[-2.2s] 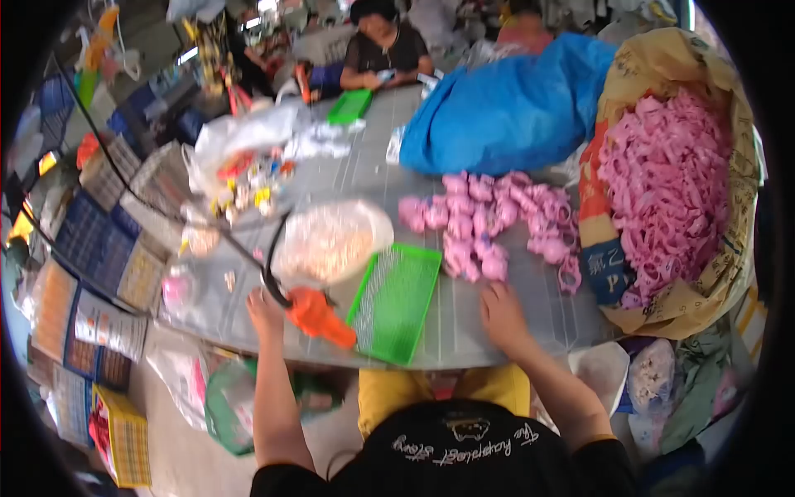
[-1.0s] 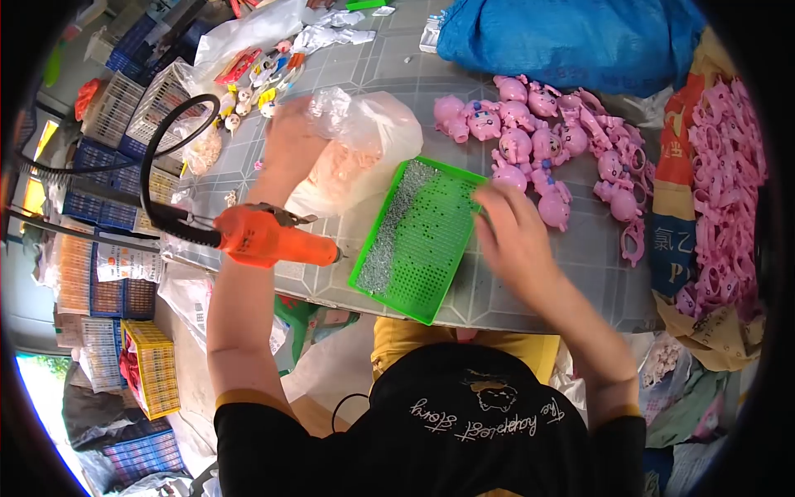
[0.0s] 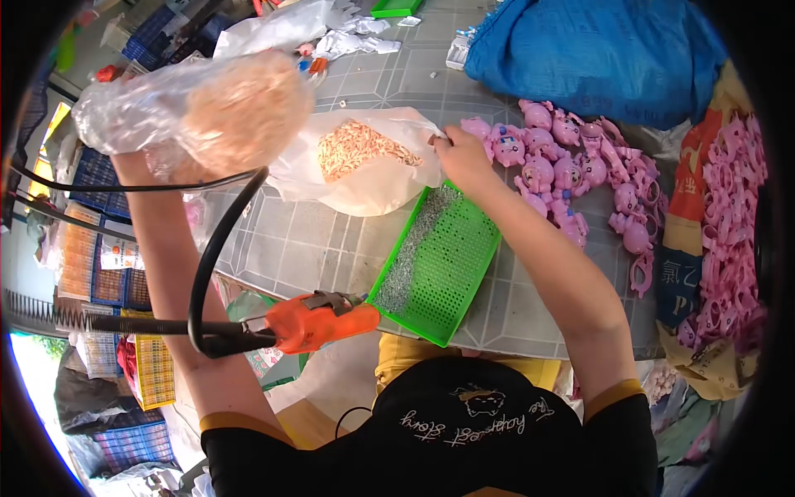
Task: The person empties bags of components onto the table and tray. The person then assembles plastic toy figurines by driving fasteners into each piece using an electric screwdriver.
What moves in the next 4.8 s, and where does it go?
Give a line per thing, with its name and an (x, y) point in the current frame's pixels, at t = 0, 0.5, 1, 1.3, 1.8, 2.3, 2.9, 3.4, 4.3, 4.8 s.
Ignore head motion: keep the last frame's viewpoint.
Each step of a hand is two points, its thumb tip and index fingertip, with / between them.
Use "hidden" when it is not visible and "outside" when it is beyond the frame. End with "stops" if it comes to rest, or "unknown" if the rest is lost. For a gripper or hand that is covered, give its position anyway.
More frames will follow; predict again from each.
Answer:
clear bag of peach parts: (224, 114) (229, 185) (263, 223) (262, 212) stops
white bag of peach parts: (358, 157) (354, 158) (347, 162) (368, 156) (353, 137) (359, 163) (351, 156) stops
small doll head: hidden hidden hidden hidden hidden hidden (334, 147) (328, 158) (303, 168) hidden
left hand: (116, 102)/(130, 81) (195, 175)/(190, 167) (253, 205)/(231, 168) (331, 169)/(297, 158) (291, 142)/(293, 137) (296, 179)/(289, 172) (340, 174)/(340, 164) (339, 170)/(325, 149) (313, 161)/(311, 157) (256, 132)/(240, 125)
right hand: (437, 142)/(435, 142) (437, 125)/(435, 125) (383, 208)/(366, 194) (407, 144)/(398, 123) (397, 91)/(392, 93) (416, 139)/(410, 142) (358, 106)/(353, 110) (426, 168)/(423, 159) (387, 240)/(378, 212) (544, 312)/(544, 306)

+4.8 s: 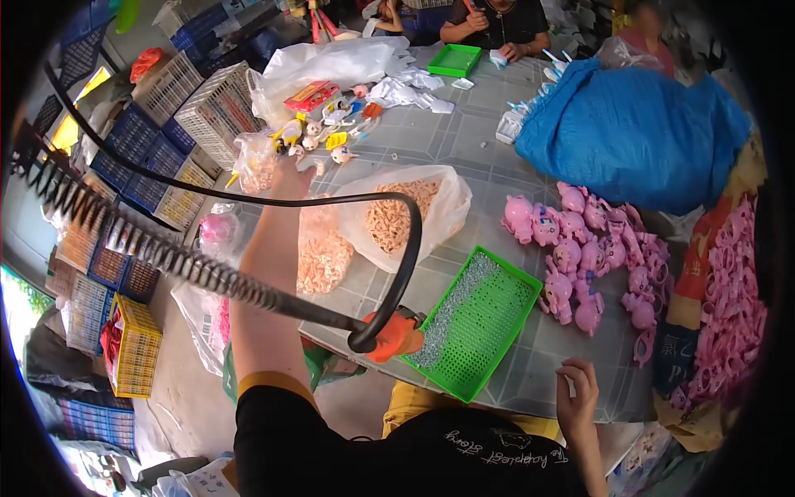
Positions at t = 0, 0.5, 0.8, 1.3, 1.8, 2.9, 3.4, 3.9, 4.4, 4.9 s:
orange electric screwdriver: (393, 334) (393, 334) (393, 334) (381, 343) (411, 343) (408, 332) (409, 333) (429, 371) (479, 359) (496, 356)
pink toy figurine: (556, 290) (556, 290) (556, 290) (556, 290) (555, 291) (530, 358) stops
left hand: (311, 167)/(295, 154) (260, 248)/(263, 240) (336, 323)/(341, 309) (424, 379)/(401, 303) (456, 378)/(461, 329) (459, 349)/(456, 329) (457, 347)/(456, 329) (502, 378)/(502, 353) (533, 375)/(538, 355) (543, 379)/(545, 366)
right hand: (561, 376)/(564, 371) (562, 372)/(566, 366) (567, 368)/(568, 361) (597, 360)/(609, 351) (561, 317)/(571, 293) (520, 370)/(540, 346) (521, 376)/(538, 347) (519, 371)/(539, 346) stops

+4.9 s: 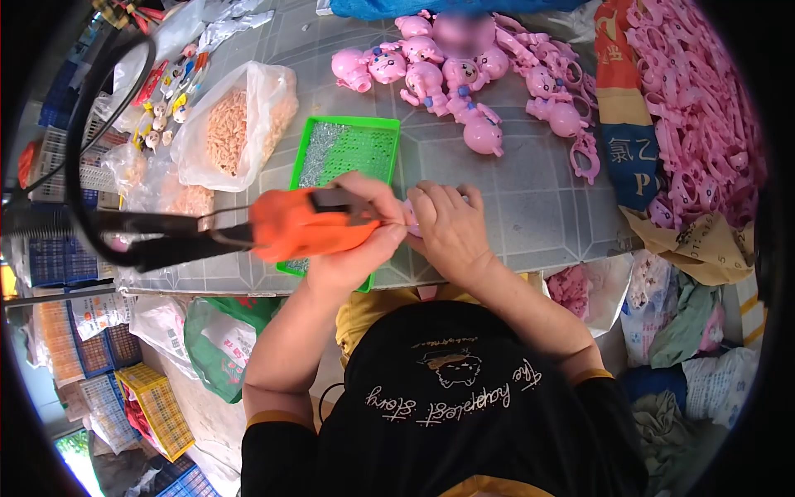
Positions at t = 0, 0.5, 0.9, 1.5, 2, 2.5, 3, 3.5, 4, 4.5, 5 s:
orange electric screwdriver: (316, 222) (264, 223) (274, 229) (267, 237) (314, 195) (240, 238) (244, 241) (266, 261) (305, 208) (265, 226) (260, 237)
pink toy figurine: (422, 214) (420, 224) (417, 227) (419, 225) (419, 229) (427, 219) (414, 215) (407, 212) (412, 216) (405, 225) (405, 225)
left hand: (400, 228)/(387, 209) (341, 222)/(327, 194) (340, 225)/(329, 198) (361, 230)/(342, 200) (387, 219)/(379, 193) (308, 229)/(293, 204) (306, 232)/(290, 207) (360, 244)/(341, 213) (385, 222)/(375, 204) (337, 220)/(322, 193) (334, 223)/(317, 197)
right hand: (411, 231)/(416, 195) (411, 246)/(406, 211) (411, 247)/(403, 214) (411, 246)/(407, 209) (409, 249)/(403, 212) (436, 240)/(438, 193) (418, 230)/(415, 192) (411, 227)/(413, 206) (412, 228)/(411, 206) (413, 239)/(406, 212) (411, 237)/(408, 216)

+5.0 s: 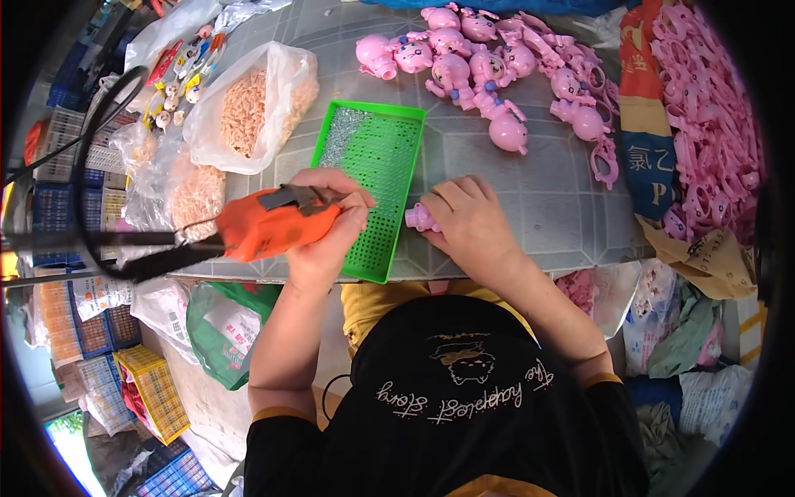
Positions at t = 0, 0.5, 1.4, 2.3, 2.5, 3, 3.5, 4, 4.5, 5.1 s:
orange electric screwdriver: (281, 221) (303, 205) (243, 250) (253, 265) (259, 249) (260, 237) (256, 244) (217, 253) (236, 235) (250, 230)
pink toy figurine: (429, 217) (429, 217) (591, 330) hidden hidden hidden hidden hidden hidden hidden
pink toy figurine: (504, 124) (504, 124) (504, 124) (504, 124) (504, 124) (504, 124) (504, 124) (504, 124) (499, 118) (460, 203)
white sack of pink toys: (594, 294) (594, 294) (594, 294) (601, 300) (606, 307) (599, 298) (583, 302) (578, 308) (588, 315) (588, 315)
left hand: (361, 211)/(345, 183) (402, 201)/(386, 168) (300, 247)/(284, 201) (286, 259)/(274, 221) (289, 240)/(277, 207) (299, 236)/(290, 197) (282, 235)/(273, 199) (278, 252)/(262, 197) (312, 240)/(290, 194) (316, 218)/(296, 198)
right hand: (433, 230)/(432, 208) (435, 230)/(433, 209) (591, 315)/(572, 306) (547, 263)/(546, 249) (560, 304)/(563, 284) (543, 280)/(542, 272) (614, 320)/(610, 328) (606, 333)/(607, 340) (495, 146)/(522, 107) (465, 202)/(473, 168)

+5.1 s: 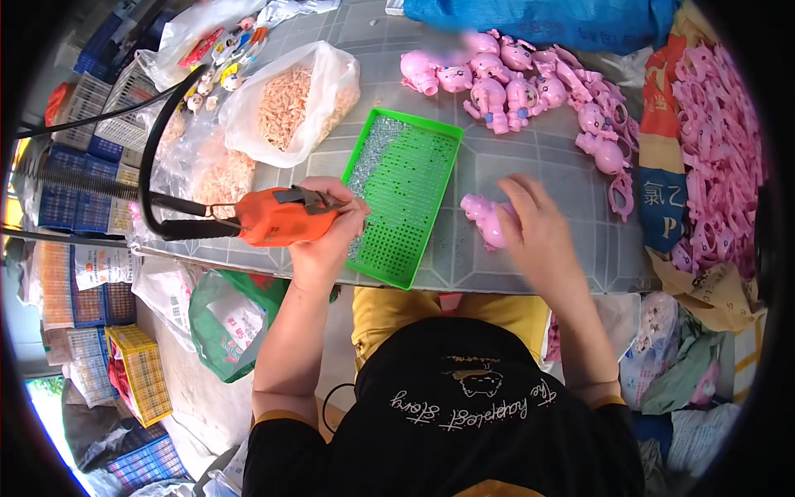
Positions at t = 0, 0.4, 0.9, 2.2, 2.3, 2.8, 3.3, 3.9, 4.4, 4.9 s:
orange electric screwdriver: (288, 216) (291, 222) (359, 214) (322, 202) (322, 202) (345, 207) (399, 185) (316, 215) (310, 221) (326, 244)
pink toy figurine: (488, 220) (474, 223) (469, 219) (460, 233) (460, 232) (458, 232) (461, 235) (487, 229) (473, 222) (464, 221)
left hand: (357, 214)/(340, 192) (359, 218)/(343, 192) (449, 225)/(438, 191) (392, 207)/(382, 180) (391, 207)/(381, 180) (440, 215)/(427, 177) (466, 214)/(461, 186) (388, 217)/(376, 189) (382, 220)/(369, 193) (422, 236)/(412, 204)
right hand: (496, 218)/(507, 187) (473, 236)/(477, 203) (471, 232)/(480, 211) (463, 246)/(465, 218) (463, 245)/(465, 217) (466, 244)/(468, 223) (461, 244)/(464, 224) (484, 247)/(498, 199) (480, 244)/(476, 200) (458, 234)/(467, 198)

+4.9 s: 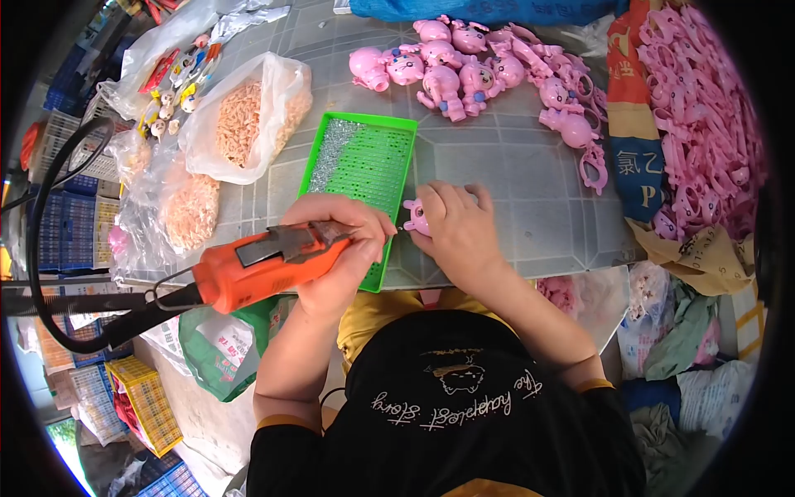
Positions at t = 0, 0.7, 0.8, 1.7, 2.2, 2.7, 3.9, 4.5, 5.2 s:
orange electric screwdriver: (273, 263) (318, 229) (339, 208) (290, 221) (286, 234) (304, 216) (242, 254) (237, 249) (255, 234)
pink toy figurine: (570, 127) (570, 127) (570, 127) (570, 127) (570, 127) (570, 127) (570, 127) (531, 147) (425, 213)
left hand: (370, 242)/(353, 212) (405, 229)/(396, 214) (413, 223)/(403, 209) (364, 216)/(349, 191) (383, 221)/(365, 189) (395, 215)/(380, 190) (307, 237)/(288, 206) (306, 235)/(287, 208) (319, 222)/(302, 198)
right hand: (421, 230)/(425, 193) (420, 232)/(422, 194) (419, 233)/(421, 195) (423, 240)/(416, 204) (423, 241)/(419, 201) (419, 241)/(417, 201) (578, 308)/(571, 283) (530, 166)/(538, 138) (433, 230)/(428, 198)

